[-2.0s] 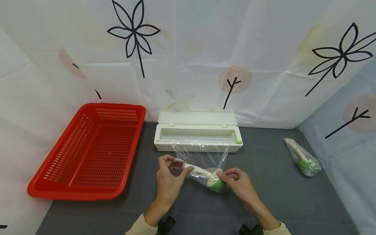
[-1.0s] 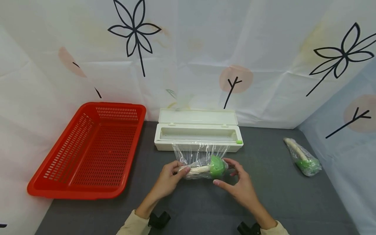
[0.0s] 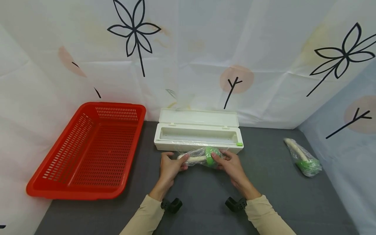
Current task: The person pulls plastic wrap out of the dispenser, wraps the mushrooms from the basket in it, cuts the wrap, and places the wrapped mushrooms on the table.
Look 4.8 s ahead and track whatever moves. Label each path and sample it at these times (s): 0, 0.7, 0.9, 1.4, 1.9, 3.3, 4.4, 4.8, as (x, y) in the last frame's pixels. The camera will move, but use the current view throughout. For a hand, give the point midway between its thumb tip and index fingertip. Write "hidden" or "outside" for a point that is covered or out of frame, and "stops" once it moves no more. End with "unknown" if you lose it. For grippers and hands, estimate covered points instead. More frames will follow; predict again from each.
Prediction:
left hand: (183, 155) (189, 155) (186, 157) (186, 156) (189, 158) (172, 138) stops
right hand: (214, 153) (213, 151) (213, 151) (213, 148) (213, 156) (229, 142) stops

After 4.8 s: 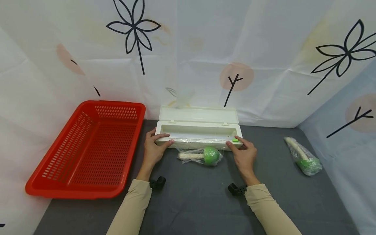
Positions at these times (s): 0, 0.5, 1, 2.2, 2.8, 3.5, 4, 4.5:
small green cutter slider: (235, 140) (232, 139) (226, 140) (226, 140) (226, 139) (222, 140) (208, 138) (200, 139)
left hand: (170, 139) (170, 139) (170, 139) (208, 136) (225, 140) (222, 141) (207, 140) (198, 139)

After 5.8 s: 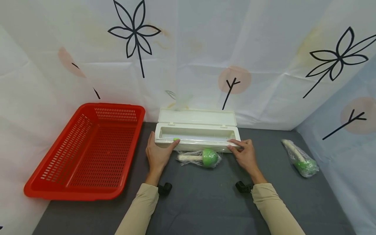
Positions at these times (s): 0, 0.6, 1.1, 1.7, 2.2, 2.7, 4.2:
green-capped toy mushroom: (200, 158) (200, 158) (200, 158) (200, 158) (204, 162) (209, 163) (211, 166)
clear plastic wrap sheet: (199, 156) (199, 156) (199, 156) (199, 156) (203, 159) (208, 161) (212, 166)
small green cutter slider: (176, 139) (169, 139) (156, 141) stops
left hand: (164, 135) (162, 135) (156, 135) (178, 155) (190, 161) (200, 165) (204, 165)
right hand: (228, 145) (228, 145) (228, 144) (225, 157) (215, 162) (213, 161) (213, 154)

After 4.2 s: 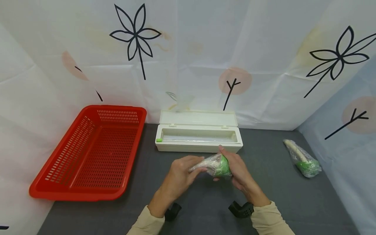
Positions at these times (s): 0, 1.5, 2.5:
green-capped toy mushroom: (211, 166) (220, 162) (276, 153)
clear plastic wrap sheet: (211, 165) (220, 162) (276, 153)
left hand: (205, 165) (131, 158) (130, 158)
right hand: (214, 154) (228, 164) (283, 157)

